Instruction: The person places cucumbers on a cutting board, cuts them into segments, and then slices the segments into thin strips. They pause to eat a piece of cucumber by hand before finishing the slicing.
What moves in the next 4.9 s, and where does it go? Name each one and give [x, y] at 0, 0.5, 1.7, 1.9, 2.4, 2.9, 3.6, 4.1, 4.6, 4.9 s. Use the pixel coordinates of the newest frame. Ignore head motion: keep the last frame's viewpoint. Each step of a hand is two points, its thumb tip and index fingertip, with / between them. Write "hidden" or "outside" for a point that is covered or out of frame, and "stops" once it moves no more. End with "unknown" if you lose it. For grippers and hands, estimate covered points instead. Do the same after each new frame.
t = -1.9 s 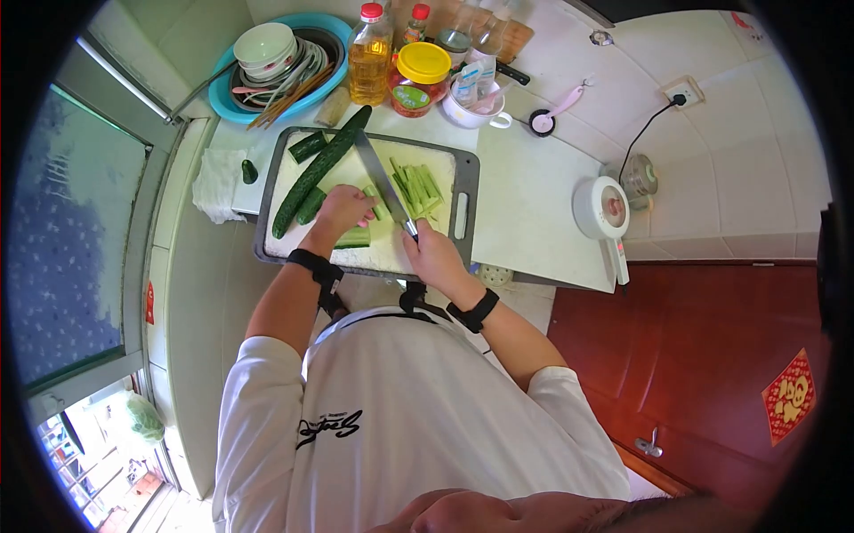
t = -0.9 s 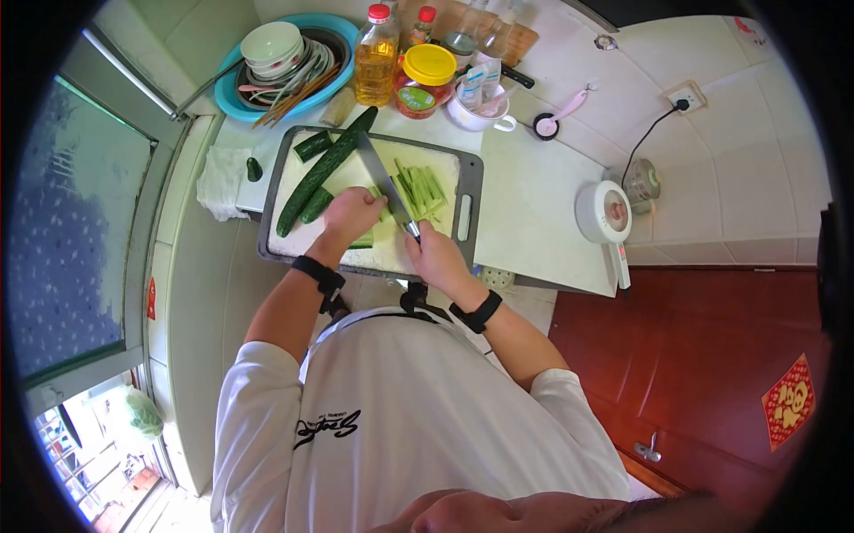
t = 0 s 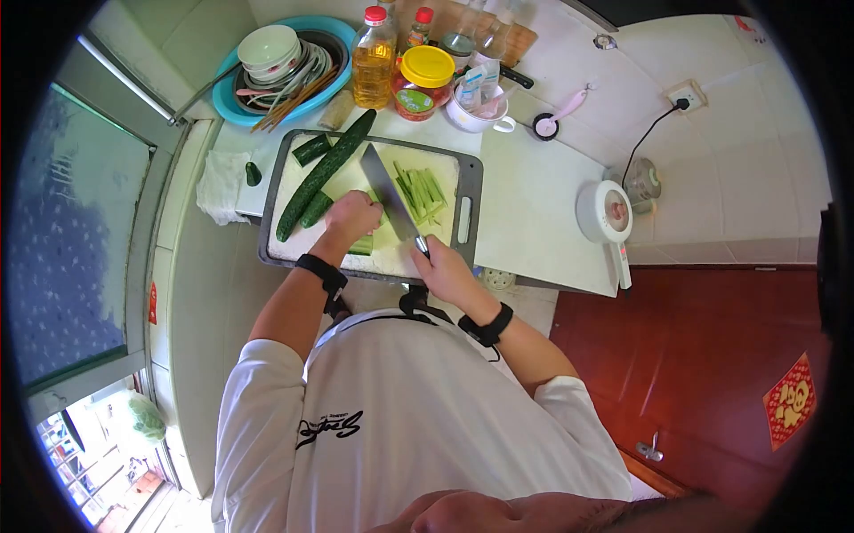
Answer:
kitchen knife: [394, 201] [390, 199] [398, 205] [399, 217] [389, 198] [411, 195] [405, 219] [399, 209] [391, 193] [395, 195]
halved cucumber segment: [359, 245] [359, 245] [359, 245] [359, 245] [359, 245] [370, 212] [375, 205] [375, 200] [377, 203] [373, 207]
left hand: [377, 208]/[374, 221] [376, 208]/[374, 223] [376, 207]/[374, 224] [375, 208]/[374, 223] [362, 210]/[357, 212] [377, 225]/[354, 212] [386, 203]/[368, 211] [385, 204]/[368, 211] [383, 206]/[367, 210] [375, 208]/[357, 211]
right hand: [412, 249]/[425, 251] [410, 249]/[421, 252] [420, 254]/[433, 256] [423, 266]/[436, 266] [410, 249]/[424, 250] [427, 241]/[440, 246] [427, 270]/[441, 267] [419, 259]/[433, 255] [411, 242]/[424, 241] [412, 240]/[425, 243]

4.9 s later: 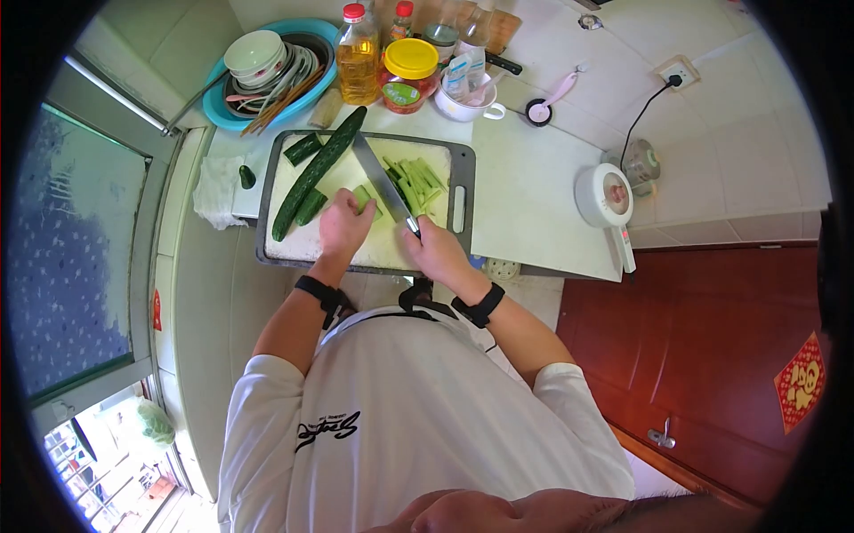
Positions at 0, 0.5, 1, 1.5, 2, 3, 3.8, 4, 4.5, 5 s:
kitchen knife: [386, 188] [379, 201] [383, 209] [380, 208] [377, 200] [378, 204] [393, 205] [396, 209] [386, 201] [380, 205]
left hand: [368, 202]/[350, 206] [370, 201]/[361, 207] [368, 201]/[360, 207] [366, 200]/[360, 206] [365, 201]/[360, 207] [363, 199]/[355, 206] [376, 197]/[363, 194] [375, 198]/[363, 194] [368, 204]/[358, 207] [367, 204]/[358, 207]
right hand: [405, 231]/[419, 234] [404, 251]/[419, 247] [408, 259]/[424, 255] [407, 257]/[422, 254] [400, 248]/[416, 245] [409, 250]/[424, 249] [421, 257]/[435, 254] [423, 260]/[437, 258] [408, 251]/[423, 251] [407, 252]/[423, 251]

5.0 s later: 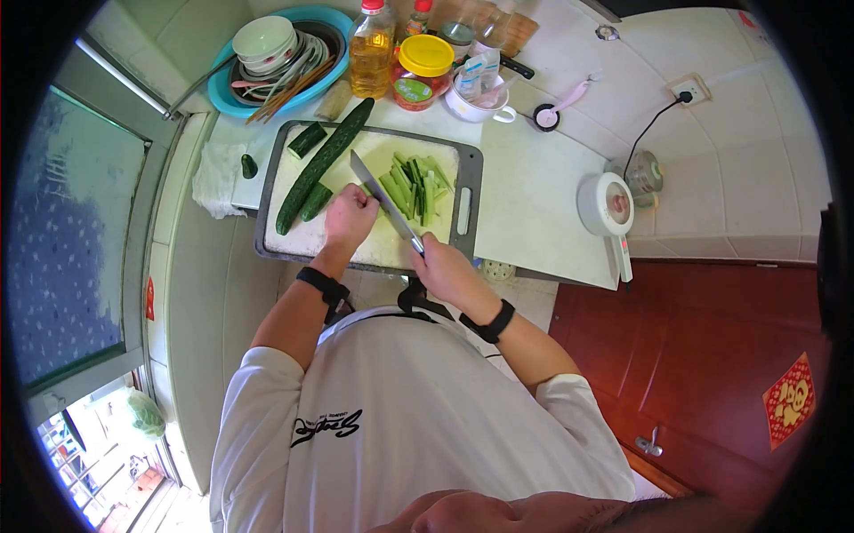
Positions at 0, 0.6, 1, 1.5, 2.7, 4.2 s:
kitchen knife: [386, 203] [389, 211] [384, 195] [379, 200] [383, 191] [388, 220]
halved cucumber segment: [370, 196] [368, 196] [368, 195] hidden [366, 204] [368, 213]
right hand: [411, 253]/[427, 252] [415, 263]/[429, 260] [406, 244]/[421, 246] [406, 249]/[419, 249] [408, 239]/[421, 239] [416, 269]/[433, 267]

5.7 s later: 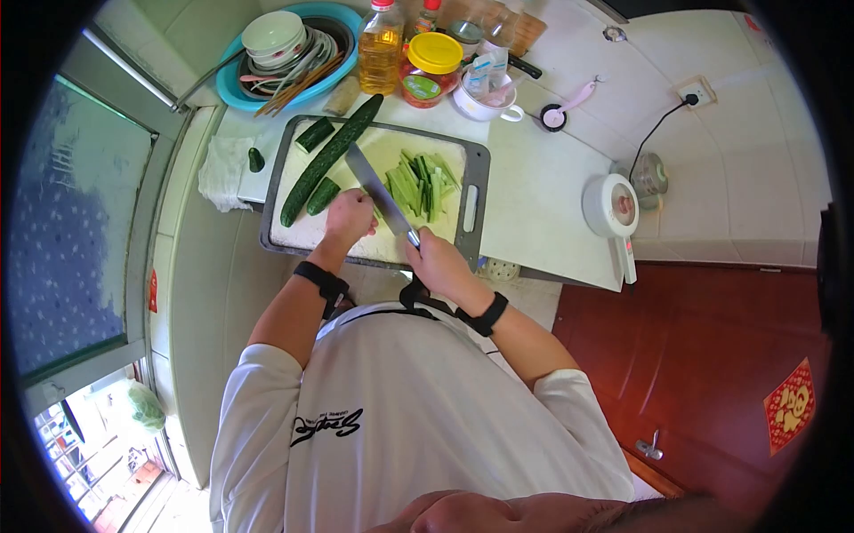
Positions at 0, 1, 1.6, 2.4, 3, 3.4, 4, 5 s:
kitchen knife: [380, 196] [399, 190] [391, 210] [399, 204] [392, 212] [396, 184] [435, 182] [425, 184]
tapered dark green cucumber segment: [322, 196] [356, 201] [357, 200] [355, 220] [354, 202] [345, 207] [387, 203] [389, 203]
left hand: [367, 198]/[371, 209] [355, 213]/[352, 190] [354, 212]/[350, 195] [359, 225]/[354, 208] [358, 208]/[352, 197] [353, 211]/[348, 191] [364, 191]/[366, 173] [384, 211]/[377, 195]
right hand: [407, 245]/[420, 246] [428, 245]/[442, 246] [425, 261]/[443, 258] [430, 260]/[448, 260] [424, 263]/[441, 262] [423, 244]/[437, 245] [449, 241]/[458, 247] [449, 247]/[463, 252]

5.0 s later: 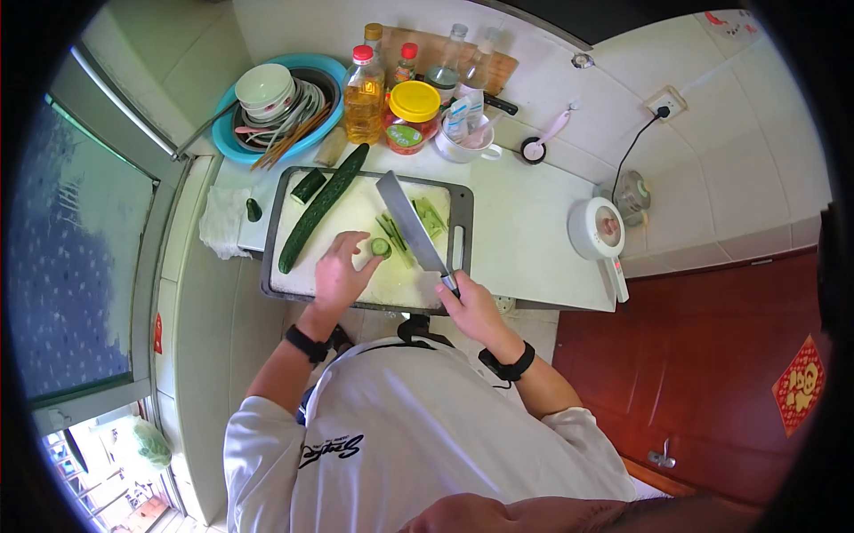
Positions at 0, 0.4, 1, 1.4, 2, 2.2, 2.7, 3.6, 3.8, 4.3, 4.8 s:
kitchen knife: [412, 229] [395, 248] [396, 256] [393, 256] [382, 228] [399, 218] [394, 223] [467, 237] [424, 227] [398, 241] [390, 263]
tapered dark green cucumber segment: [380, 249] [379, 249] [374, 246] [374, 247] [373, 249] [372, 250] [372, 250] [372, 250] [363, 248] stops
left hand: [376, 257]/[369, 242] [376, 257]/[374, 250] [375, 257]/[374, 252] [374, 255]/[373, 252] [327, 253]/[322, 236] [357, 249]/[355, 229] [362, 231]/[354, 220] [369, 233]/[355, 213] [370, 255]/[352, 239] stops
right hand: [438, 287]/[453, 291] [426, 298]/[444, 296] [432, 307]/[450, 301] [427, 306]/[445, 301] [412, 282]/[427, 279] [425, 269]/[440, 265] [445, 264]/[456, 257] [484, 299]/[494, 292] [446, 290]/[456, 287] [423, 290]/[435, 287] [421, 306]/[436, 303]

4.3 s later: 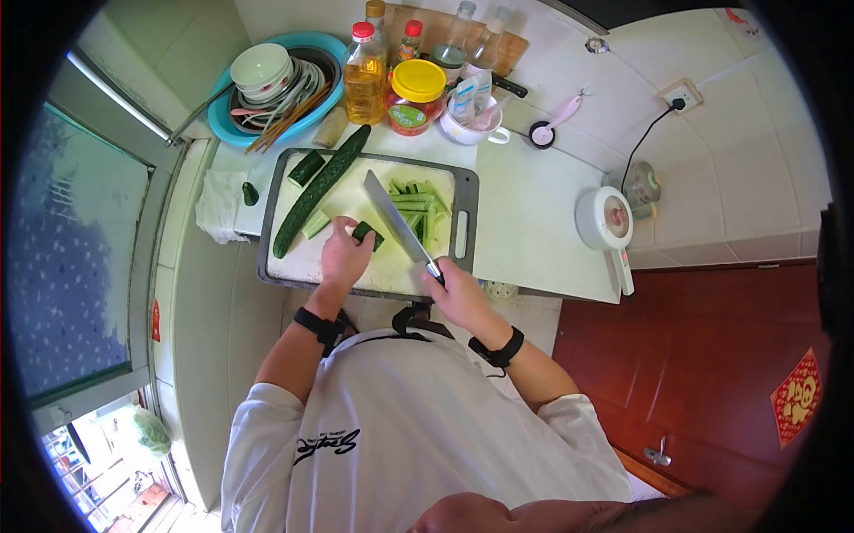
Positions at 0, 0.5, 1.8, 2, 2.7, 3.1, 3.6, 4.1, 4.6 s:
kitchen knife: [399, 227] [389, 250] [380, 239] [378, 234] [373, 224] [378, 239] [374, 236] [369, 227] [377, 236]
right hand: [423, 279]/[436, 275] [421, 296]/[436, 293] [407, 280]/[422, 285] [404, 275]/[419, 280] [400, 268]/[415, 276] [406, 284]/[424, 290] [404, 281]/[422, 287] [398, 273]/[415, 280] [406, 282]/[424, 289]

